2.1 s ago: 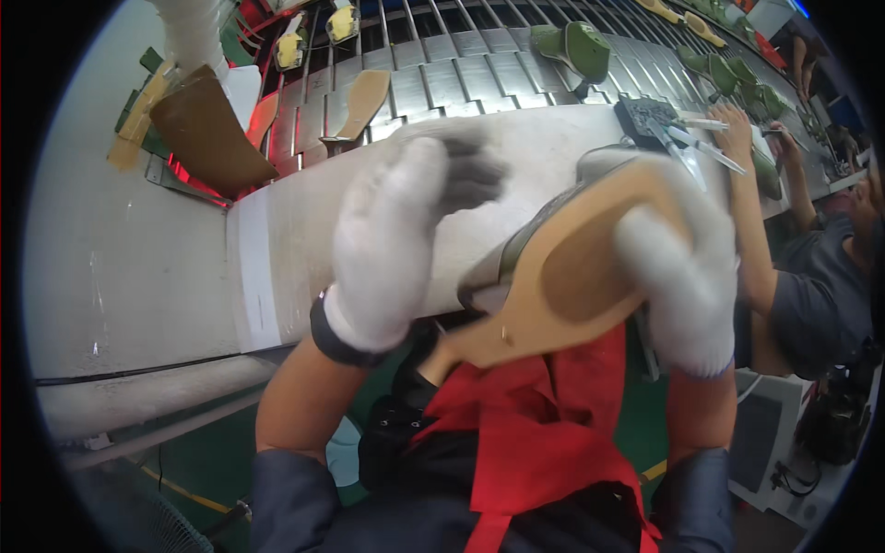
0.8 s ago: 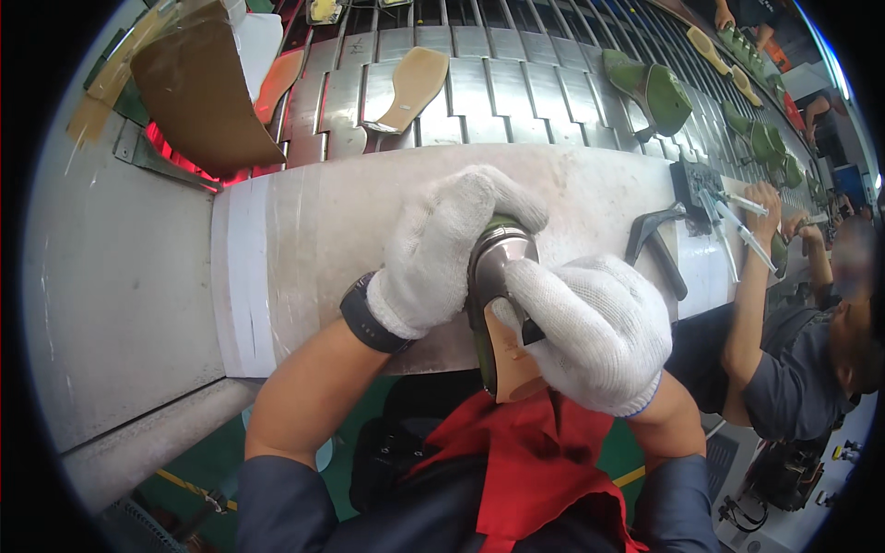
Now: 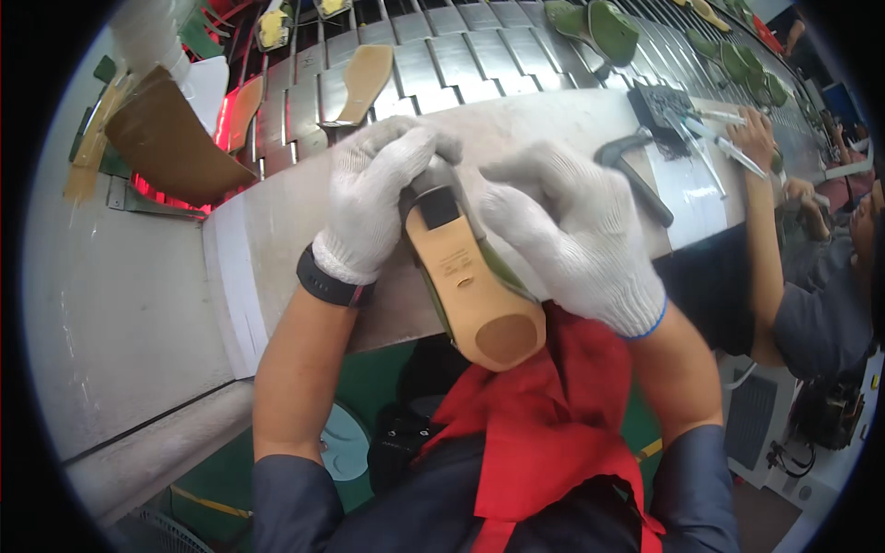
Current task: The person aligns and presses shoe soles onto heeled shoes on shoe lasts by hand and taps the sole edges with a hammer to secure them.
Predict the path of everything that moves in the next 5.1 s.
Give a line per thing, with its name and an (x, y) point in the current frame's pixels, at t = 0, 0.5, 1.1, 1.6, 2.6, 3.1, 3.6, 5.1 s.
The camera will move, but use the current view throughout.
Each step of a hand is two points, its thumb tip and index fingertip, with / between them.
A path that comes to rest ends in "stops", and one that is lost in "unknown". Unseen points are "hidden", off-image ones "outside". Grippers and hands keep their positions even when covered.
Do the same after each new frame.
green-lasted silver heeled shoe with tan sole: (467, 270) (488, 266) (490, 265) (496, 264) (490, 261) (474, 266) (474, 257) (502, 218)
left hand: (421, 127)/(453, 146) (463, 112)/(491, 131) (469, 115)/(494, 135) (491, 137)/(496, 138) (491, 319)/(461, 250) (483, 326)/(454, 260) (499, 322)/(469, 260) (467, 269)/(458, 186)
right hand: (487, 191)/(495, 178) (479, 175)/(494, 152) (479, 230)/(488, 176) (468, 207)/(482, 160) (512, 286)/(491, 208) (501, 288)/(480, 217) (504, 288)/(478, 217) (616, 163)/(617, 127)

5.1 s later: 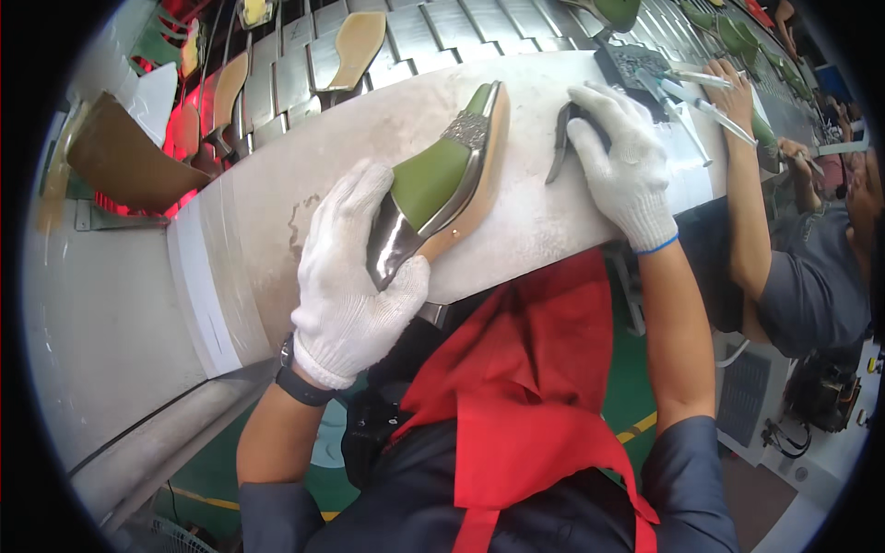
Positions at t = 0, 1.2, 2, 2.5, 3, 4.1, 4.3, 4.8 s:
green-lasted silver heeled shoe with tan sole: (436, 194) (442, 184) (435, 192) (424, 200) (405, 213) (395, 214) (398, 211) (425, 199)
dark cobbler's hammer: (570, 131) (567, 188) (556, 210) (507, 277) (467, 313) (461, 364) (468, 337) (537, 177)
left hand: (404, 251)/(383, 165) (442, 224)/(456, 109) (437, 226)/(440, 114) (428, 217)/(429, 117) (401, 185)/(407, 132) (385, 220)/(383, 160) (384, 210)/(388, 151) (448, 219)/(418, 140)
right hand: (575, 126)/(573, 86) (516, 184)/(494, 140) (489, 213)/(476, 165) (455, 248)/(470, 204) (413, 305)/(410, 266) (406, 349)/(384, 313) (396, 332)/(388, 296) (458, 184)/(445, 152)

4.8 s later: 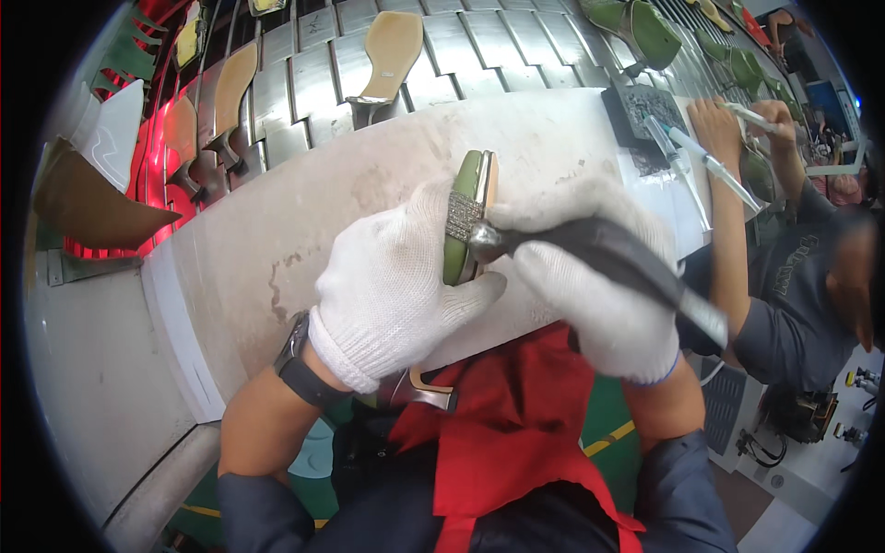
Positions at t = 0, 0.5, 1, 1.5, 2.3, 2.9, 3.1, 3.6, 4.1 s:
green-lasted silver heeled shoe with tan sole: (463, 249) (359, 229) (536, 399) (409, 439) (363, 311) (359, 310) (366, 308) (363, 304) (372, 311)
dark cobbler's hammer: (602, 252) (585, 194) (699, 503) (677, 499) (544, 369) (544, 480) (549, 476) (550, 313) (499, 264)
left hand: (488, 272)/(456, 184) (467, 280)/(372, 113) (583, 384)/(653, 280) (512, 460)/(534, 465) (411, 361)/(394, 350) (411, 363)/(401, 348) (413, 361)/(401, 349) (422, 365)/(410, 373) (433, 372)/(429, 386)
right hand: (525, 251)/(516, 217) (550, 170)/(537, 162) outside/(709, 481) outside/(612, 530) (497, 398)/(481, 355) (469, 467)/(450, 449) (479, 478)/(463, 455) (479, 356)/(472, 316) (424, 312)/(421, 267)

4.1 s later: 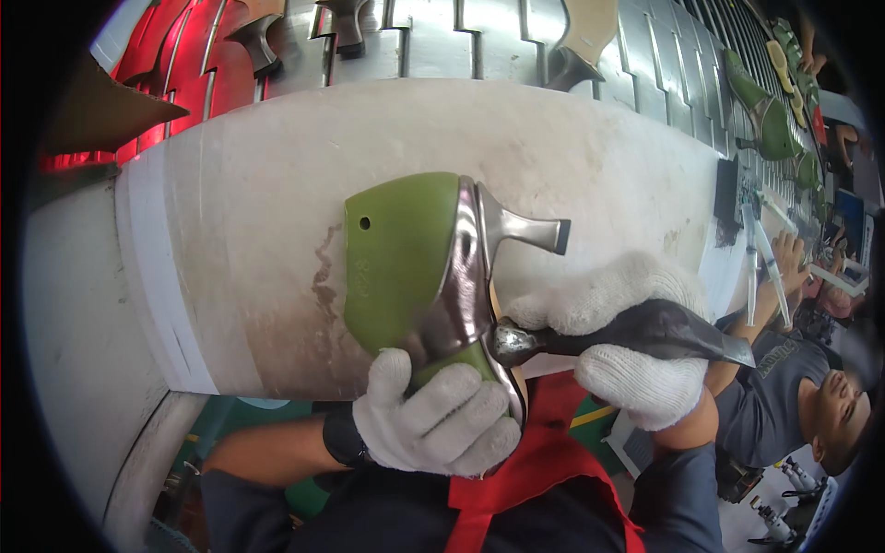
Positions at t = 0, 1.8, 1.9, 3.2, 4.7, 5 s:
green-lasted silver heeled shoe with tan sole: (440, 304) (436, 341) (482, 344) (662, 23) (664, 33) (664, 33)
dark cobbler's hammer: (636, 332) (639, 409) (640, 461) (618, 288) stops
tan sole with silver heel: (346, 18) (346, 18) (346, 18) (346, 18) (580, 99) (578, 107)
left hand: (499, 391)/(497, 409) (460, 376)/(503, 343) (493, 376)/(548, 344) (531, 225)/(525, 176) outside unknown
right hand: (574, 378)/(562, 308) (618, 470)/(611, 395) (618, 514)/(616, 459) (669, 47)/(686, 48) (544, 148)/(560, 85) (511, 195)/(531, 108)

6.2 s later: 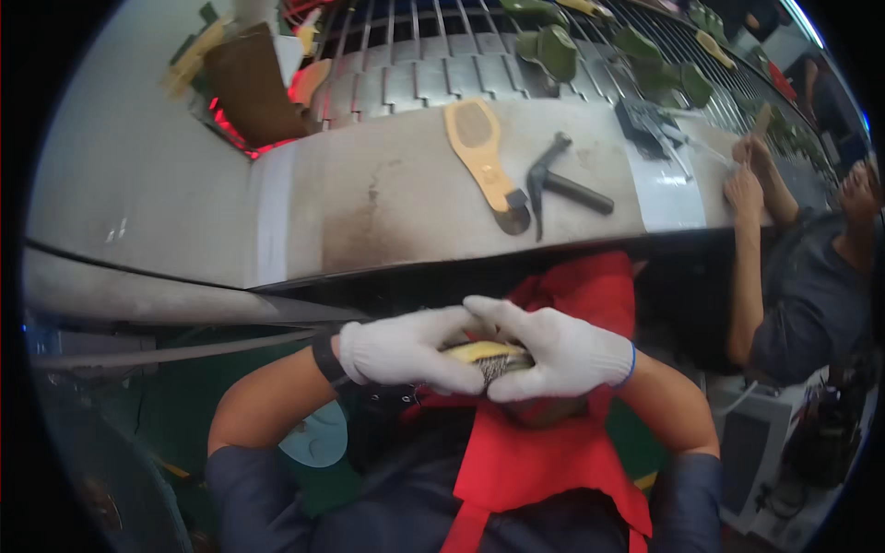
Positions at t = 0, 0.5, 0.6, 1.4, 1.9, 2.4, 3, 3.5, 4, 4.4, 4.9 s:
green-lasted sandal upper with rhinestone straps: (495, 365) (573, 349) (580, 350) (588, 337) (599, 319) (577, 317) (576, 343) (586, 353) (610, 360) (616, 368) (578, 339)
left hand: (480, 366)/(498, 324) (515, 292)/(518, 283) (511, 289)/(517, 284) (517, 320)/(520, 326) (531, 303)/(529, 299) (532, 277)/(532, 283) (563, 310)/(561, 304) (596, 386)/(584, 310) (590, 410)/(588, 319) (587, 418)/(594, 327) (568, 389)/(593, 342)
right hand: (495, 370)/(479, 294) (551, 339)/(541, 308) (550, 342)/(540, 309) (558, 334)/(544, 311) (587, 301)/(553, 289) (585, 295)/(559, 282) (586, 312)/(577, 291) (609, 325)/(604, 294) (638, 354)/(622, 303) (636, 360)/(633, 329) (604, 342)/(613, 281)

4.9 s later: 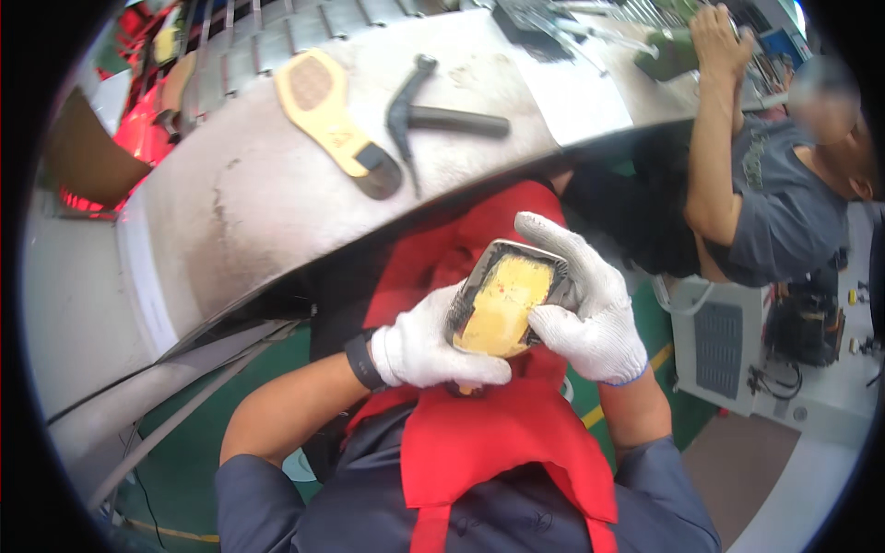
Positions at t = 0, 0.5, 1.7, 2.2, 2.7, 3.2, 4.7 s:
green-lasted sandal upper with rhinestone straps: (501, 304) (187, 167) (287, 381) (276, 359) (298, 367) (307, 363) (163, 263)
left hand: (503, 369)/(522, 297) (222, 177)/(199, 139) (305, 418)/(311, 376) (321, 412)/(292, 338) (337, 422)/(337, 356) (337, 421)/(335, 365) (177, 275)/(140, 187)
right hand: (532, 310)/(529, 217) (336, 80)/(340, 58) (329, 305)/(252, 238) (309, 261)/(232, 266) (391, 363)/(321, 373) (381, 354)/(350, 335) (278, 237)/(246, 183)

